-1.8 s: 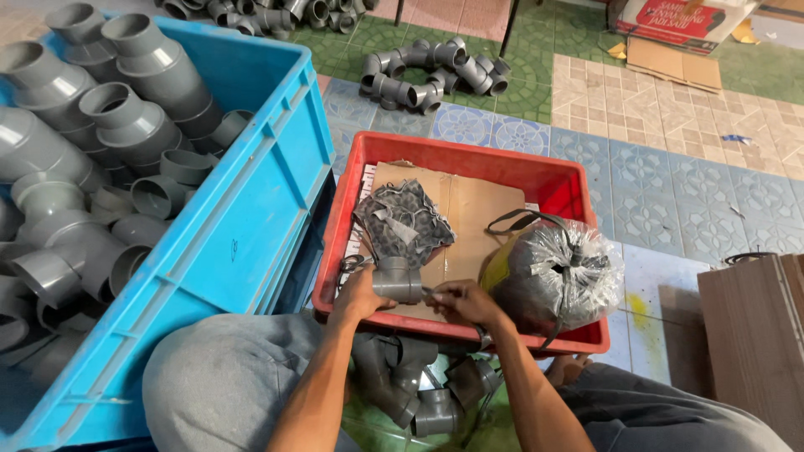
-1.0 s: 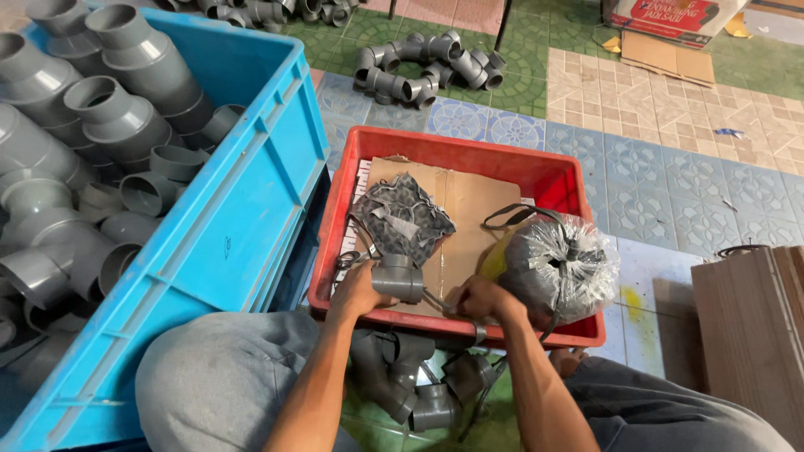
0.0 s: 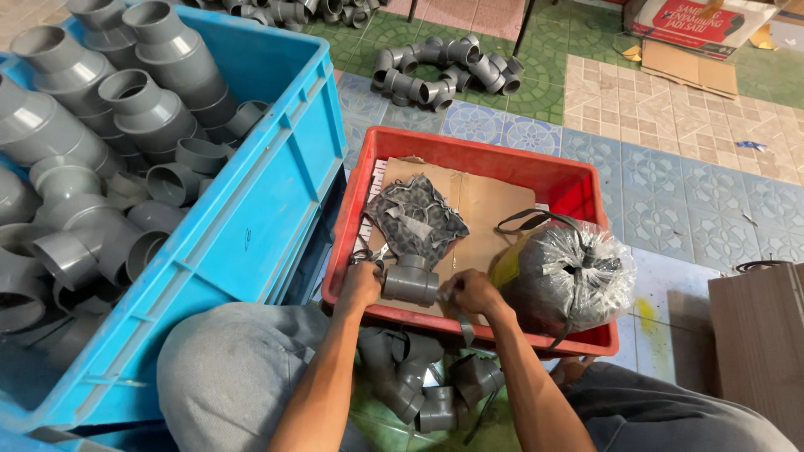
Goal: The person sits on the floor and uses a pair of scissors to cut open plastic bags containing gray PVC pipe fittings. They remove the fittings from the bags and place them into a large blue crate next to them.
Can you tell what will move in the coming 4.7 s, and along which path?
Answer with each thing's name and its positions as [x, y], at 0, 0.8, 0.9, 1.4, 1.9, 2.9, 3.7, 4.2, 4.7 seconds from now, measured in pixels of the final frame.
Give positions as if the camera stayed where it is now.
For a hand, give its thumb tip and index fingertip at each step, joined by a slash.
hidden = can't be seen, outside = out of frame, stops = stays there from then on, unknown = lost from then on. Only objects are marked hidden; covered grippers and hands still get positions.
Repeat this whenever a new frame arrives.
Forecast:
gray PVC tee fitting: [411, 281] [434, 306] [419, 325] [385, 356] [420, 359] [400, 349] [421, 353] [406, 334] [422, 358]
strung bunch of gray PVC fittings: [425, 384] [425, 384] [425, 384] [425, 384] [425, 384] [422, 397] [430, 398] [443, 404] [455, 416]
dark plastic tying string: [457, 314] [392, 278] [391, 279] [382, 301] [420, 295] [402, 277] [431, 289] [434, 276] [442, 292]
left hand: [377, 280]/[383, 278] [374, 270]/[368, 268] [367, 261]/[366, 265] [369, 249]/[366, 254] [426, 297]/[423, 300] [411, 266]/[407, 270] [442, 311]/[434, 312] [449, 274]/[440, 278] [455, 273]/[445, 292]
right hand: [451, 294]/[443, 292] [440, 313]/[447, 298] [436, 298]/[443, 305] [382, 297]/[385, 297] [446, 234]/[439, 238] [397, 280]/[405, 298] [437, 267]/[437, 283] [422, 301]/[426, 305] [422, 321]/[416, 322]

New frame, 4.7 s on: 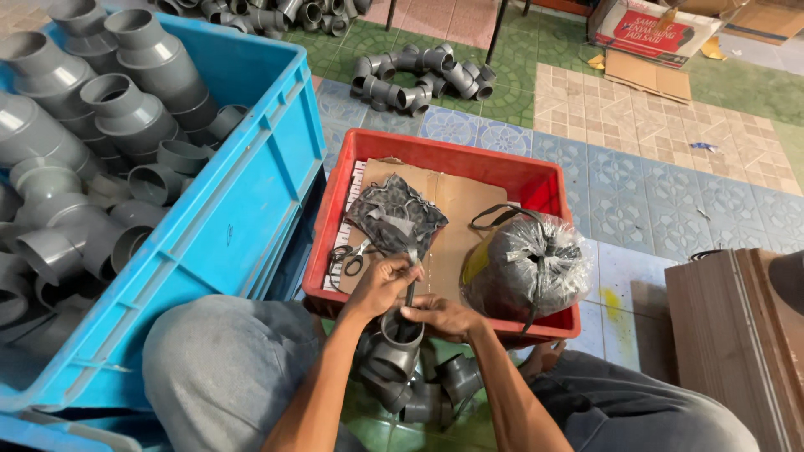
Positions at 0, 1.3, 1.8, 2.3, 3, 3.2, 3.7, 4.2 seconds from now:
gray PVC tee fitting: [397, 343] [389, 334] [384, 329] [381, 348] [385, 346] [376, 342] [354, 335] [352, 335]
strung bunch of gray PVC fittings: [423, 389] [425, 383] [423, 364] [427, 397] [429, 395] [424, 399] [410, 393] [405, 398]
dark plastic tying string: [412, 279] [406, 261] [403, 255] [400, 282] [398, 277] [388, 275] [380, 286] [393, 278]
left hand: [424, 260]/[415, 279] [418, 255]/[417, 272] [412, 242]/[414, 258] [415, 251]/[416, 269] [405, 244]/[410, 259] [399, 242]/[405, 257] [403, 246]/[387, 245] [398, 281]/[395, 280]
right hand: [397, 309]/[391, 311] [382, 339]/[398, 308] [389, 348]/[372, 306] [380, 383]/[365, 353] [387, 376]/[381, 352] [383, 347]/[380, 326] [378, 285]/[380, 299] [419, 263]/[419, 257]

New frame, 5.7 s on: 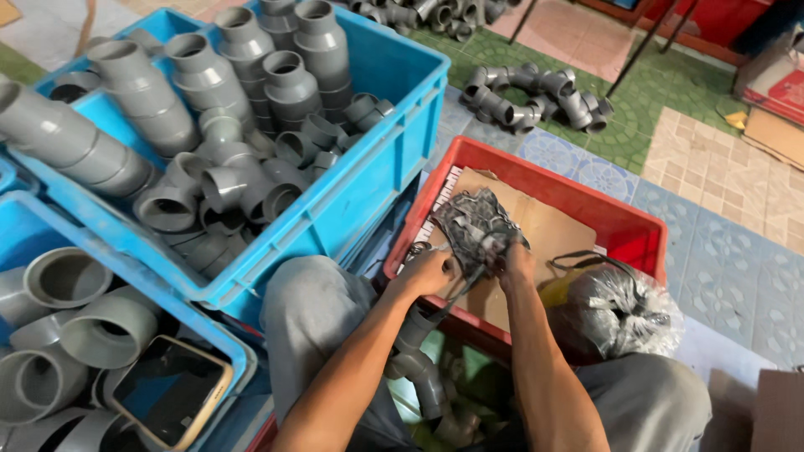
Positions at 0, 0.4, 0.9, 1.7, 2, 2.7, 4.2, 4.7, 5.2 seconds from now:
gray PVC tee fitting: [415, 326] [415, 328] [398, 332] [398, 332] [398, 332] [398, 332] hidden hidden hidden
gray PVC tee fitting: hidden hidden hidden hidden [273, 157] [286, 130] [477, 283] [458, 259] [456, 265]
dark plastic tying string: [462, 286] [460, 291] [439, 302] [439, 302] [439, 302] [439, 302] [503, 272] [497, 305] [498, 300]
left hand: [453, 273]/[451, 276] [448, 288]/[447, 294] [419, 193]/[418, 200] [245, 144]/[228, 172] [221, 96]/[245, 143] [295, 108]/[269, 105] [494, 266]/[468, 271] [461, 275]/[447, 242] [455, 283]/[455, 246]
right hand: [512, 239]/[502, 244] [490, 257]/[503, 253] [423, 179]/[443, 157] [264, 218]/[276, 190] [256, 130]/[293, 135] [226, 70]/[302, 121] [505, 223]/[498, 232] [515, 309]/[504, 306] [505, 296]/[501, 293]

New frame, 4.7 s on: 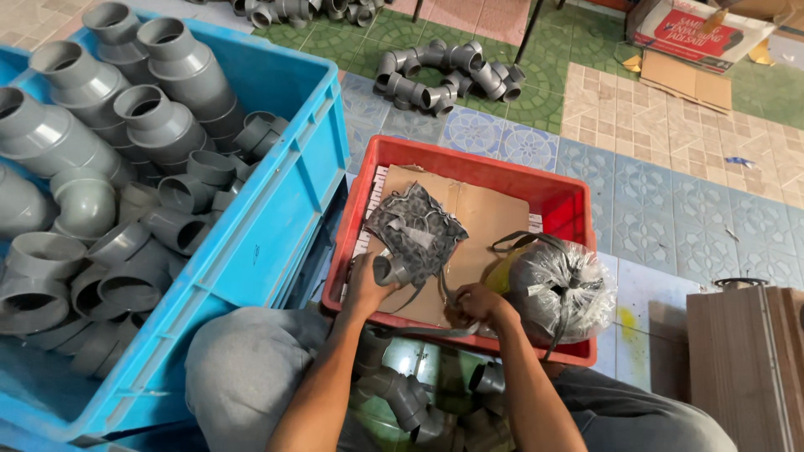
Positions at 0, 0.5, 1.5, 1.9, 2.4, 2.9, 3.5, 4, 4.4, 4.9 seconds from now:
gray PVC tee fitting: [393, 270] [393, 278] [407, 289] [405, 287] [409, 289] [410, 285] [407, 284] [391, 354] [378, 348] [393, 353]
dark plastic tying string: [446, 301] [446, 296] [432, 306] [438, 323] [435, 322] [421, 318] [411, 328] [387, 303] [389, 298] [410, 306]
left hand: [399, 287]/[379, 255] [396, 298]/[387, 258] [411, 304]/[407, 262] [395, 307]/[389, 267] [389, 308]/[388, 271] [373, 294]/[376, 274] [368, 288]/[367, 283] [389, 278]/[386, 279] [398, 279]/[395, 272] [425, 301]/[418, 314]
right hand: [463, 304]/[452, 301] [451, 291]/[447, 288] [430, 300]/[429, 294] [447, 322]/[447, 314] [440, 306]/[439, 305] [443, 267]/[438, 271] [418, 283]/[436, 267] [402, 304]/[401, 302] [387, 318]/[390, 322] [431, 260]/[428, 269]

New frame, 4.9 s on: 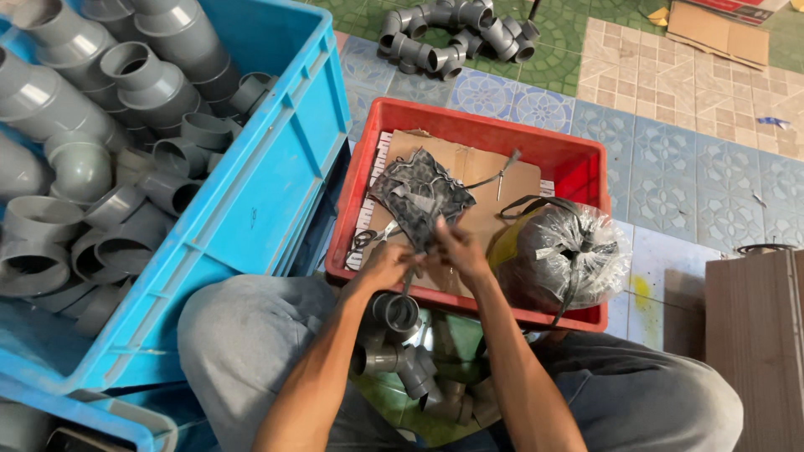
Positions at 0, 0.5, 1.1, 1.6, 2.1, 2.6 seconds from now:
gray PVC tee fitting: [394, 316] [418, 307] [417, 317] [388, 311] [385, 312] [379, 322]
dark plastic tying string: [412, 270] [421, 249] [408, 253] [393, 258] [401, 259] [399, 261]
left hand: [426, 264]/[420, 277] [411, 216]/[411, 224] [404, 212]/[408, 218] [390, 216]/[398, 226] [399, 217]/[402, 231] [406, 234]/[409, 253]
right hand: [434, 221]/[431, 233] [441, 232]/[435, 239] [397, 294]/[399, 294] [402, 355]/[397, 309] [383, 355]/[383, 332] [378, 346]/[386, 308]

